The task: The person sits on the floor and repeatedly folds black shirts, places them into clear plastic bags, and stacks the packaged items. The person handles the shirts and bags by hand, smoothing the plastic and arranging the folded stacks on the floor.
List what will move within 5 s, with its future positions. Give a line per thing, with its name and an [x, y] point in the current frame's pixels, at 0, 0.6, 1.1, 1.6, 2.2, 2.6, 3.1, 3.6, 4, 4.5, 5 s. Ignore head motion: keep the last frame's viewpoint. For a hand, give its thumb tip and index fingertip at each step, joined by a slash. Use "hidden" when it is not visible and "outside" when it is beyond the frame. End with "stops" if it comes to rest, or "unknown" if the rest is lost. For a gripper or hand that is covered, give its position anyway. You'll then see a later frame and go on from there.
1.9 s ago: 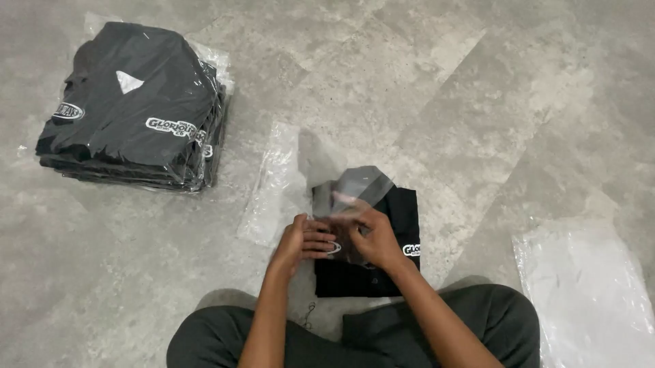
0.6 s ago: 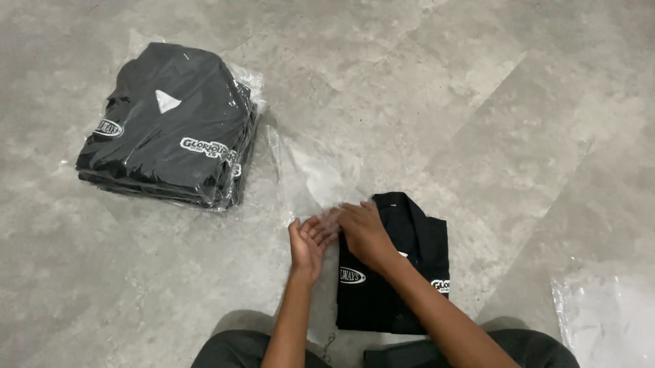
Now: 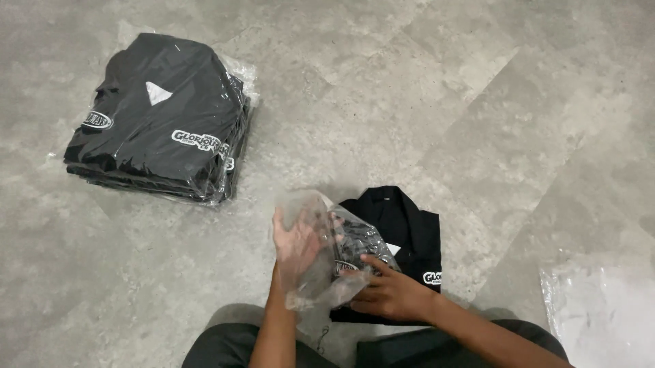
clear plastic bag: [330, 250] [320, 232] [318, 232] [360, 247] [333, 261] [303, 249] [271, 259] [277, 254] stops
folded black shirt: [389, 258] [389, 258] [389, 258] [389, 258] [387, 259] [388, 260] [430, 211] [442, 229] [442, 228] [449, 239] [433, 236]
left hand: [277, 209]/[314, 196] [267, 207]/[309, 187] [262, 212]/[250, 202] [367, 258]/[376, 249] [318, 252]/[300, 221] [279, 243]/[243, 236] [322, 247]/[307, 224] [316, 246]/[303, 225] [319, 246]/[305, 224] [324, 248]/[310, 226] [412, 273]/[428, 253]
right hand: [360, 302]/[350, 305] [355, 310]/[350, 294] [330, 268]/[322, 234] [343, 295]/[329, 253] [425, 271]/[445, 246] [412, 237]/[422, 234] [458, 224]/[468, 218] [492, 243]/[493, 230] [472, 223]/[482, 238] [467, 245]/[478, 227] [462, 244]/[463, 206]

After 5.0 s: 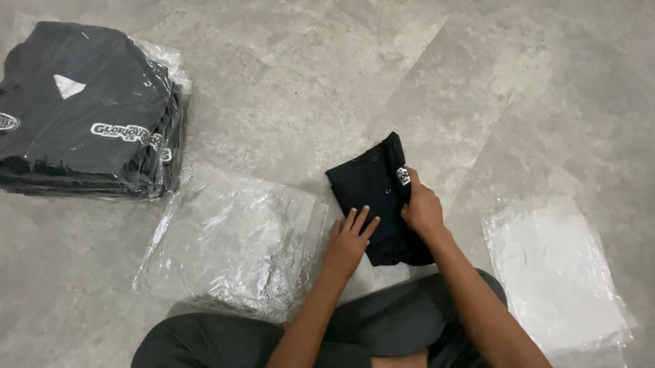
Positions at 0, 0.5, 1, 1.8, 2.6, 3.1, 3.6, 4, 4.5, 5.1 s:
clear plastic bag: [233, 241] [233, 241] [238, 236] [274, 196] [259, 180] [254, 185] [262, 184] [266, 188] [272, 191] [272, 188]
folded black shirt: [381, 202] [378, 210] [381, 208] [413, 211] [355, 240] [341, 247] [322, 243] [307, 223] [308, 224] [294, 204]
left hand: [366, 240]/[378, 219] [334, 227]/[352, 218] [296, 250]/[281, 233] [306, 242]/[299, 232] [287, 207]/[288, 204] [303, 209]/[303, 207] [312, 219]/[308, 217] [321, 231]/[318, 227] [300, 252]/[264, 255] [293, 257]/[283, 250]
right hand: [406, 206]/[404, 170] [355, 240]/[378, 188] [376, 244]/[383, 187] [409, 225]/[416, 204] [358, 269]/[363, 217] [335, 271]/[343, 221] [320, 272]/[328, 221] [308, 241]/[320, 214] [306, 243]/[326, 206] [286, 219]/[311, 194]

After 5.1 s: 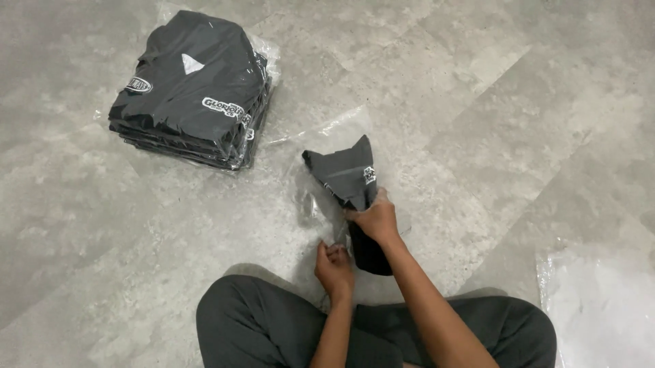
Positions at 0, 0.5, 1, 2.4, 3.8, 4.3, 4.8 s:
clear plastic bag: [333, 182] [327, 178] [331, 180] [334, 180] [355, 177] [357, 183] [357, 183]
folded black shirt: [352, 199] [329, 175] [330, 175] [332, 175] [355, 170] [356, 177] [356, 177]
left hand: [340, 250]/[332, 242] [323, 242]/[329, 237] [341, 247]/[334, 239] [323, 238]/[290, 226] [329, 233]/[339, 229] [320, 248]/[326, 249] [308, 262]/[320, 250]
right hand: [345, 211]/[370, 193] [320, 181]/[351, 151] [345, 166]/[366, 145] [410, 217]/[427, 201] [410, 222]/[408, 218] [410, 234]/[409, 234] [435, 238]/[415, 236]

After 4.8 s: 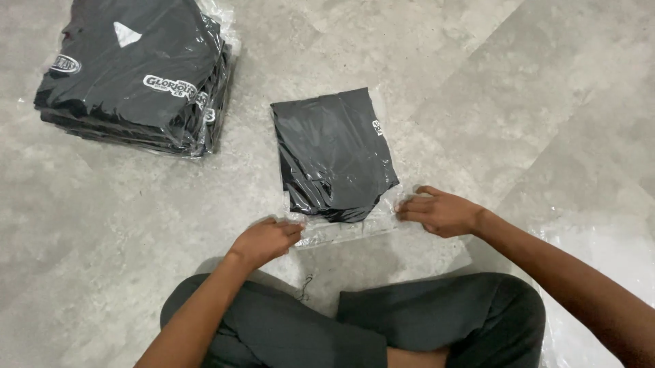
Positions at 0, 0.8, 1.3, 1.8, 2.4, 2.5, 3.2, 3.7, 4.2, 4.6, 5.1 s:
left hand: [287, 249]/[300, 236] [293, 240]/[289, 239] [290, 236]/[288, 237] [286, 215]/[285, 216] [288, 212]/[276, 220] [291, 209]/[267, 222] [268, 203]/[268, 220] [338, 193]/[335, 158] stops
right hand: [420, 218]/[399, 217] [405, 231]/[403, 220] [404, 211]/[405, 212] [396, 192]/[403, 196] [398, 196]/[406, 196] [404, 197]/[411, 198] [413, 173]/[410, 181] [335, 201]/[332, 159] stops

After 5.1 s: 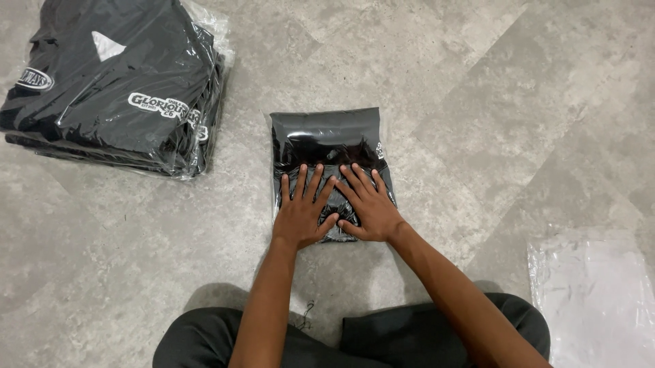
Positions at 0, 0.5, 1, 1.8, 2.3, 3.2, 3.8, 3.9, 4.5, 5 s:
clear plastic bag: [332, 174] [332, 174] [345, 204] [350, 213] [369, 225] [354, 234] [349, 237] [350, 236] [342, 236] [296, 231]
folded black shirt: [332, 174] [332, 174] [347, 204] [352, 213] [370, 225] [354, 234] [349, 239] [350, 238] [342, 239] [297, 234]
left hand: [338, 214]/[335, 177] [338, 214]/[336, 178] [313, 220]/[340, 206] [288, 247]/[307, 221] [307, 189]/[308, 208] [316, 175]/[304, 165] [346, 227]/[325, 200] [346, 226]/[325, 199] [322, 233]/[288, 211] [249, 217]/[237, 208]
right hand: [337, 221]/[332, 180] [336, 222]/[333, 182] [320, 248]/[335, 216] [415, 212]/[388, 203] [426, 193]/[423, 210] [406, 261]/[395, 268] [357, 234]/[353, 204] [357, 233]/[351, 203] [377, 208]/[388, 182] [339, 220]/[343, 209]

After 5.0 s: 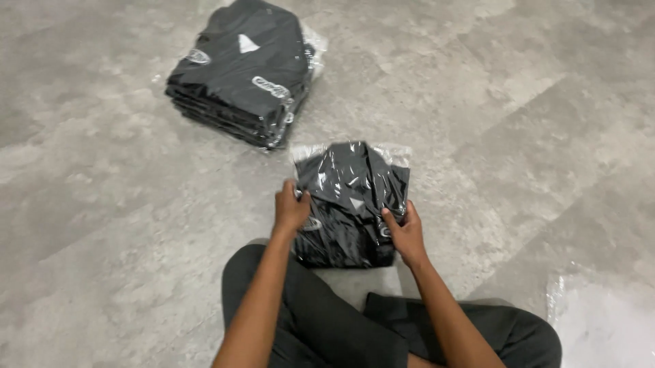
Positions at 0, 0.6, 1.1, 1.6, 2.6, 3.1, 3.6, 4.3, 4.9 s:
clear plastic bag: [350, 205] [183, 187] [210, 192] [193, 189] stops
folded black shirt: [350, 208] [183, 189] [210, 193] [193, 188] stops
folded black shirt: hidden hidden hidden hidden outside outside outside outside [463, 223]
left hand: [309, 193]/[299, 186] [125, 157]/[112, 144] [172, 174]/[167, 155] [260, 184]/[269, 184] outside outside outside outside [440, 211]/[426, 166]
right hand: [384, 208]/[388, 201] [222, 181]/[225, 186] [258, 190]/[264, 193] [350, 212]/[345, 213] outside outside outside outside [502, 221]/[517, 197]

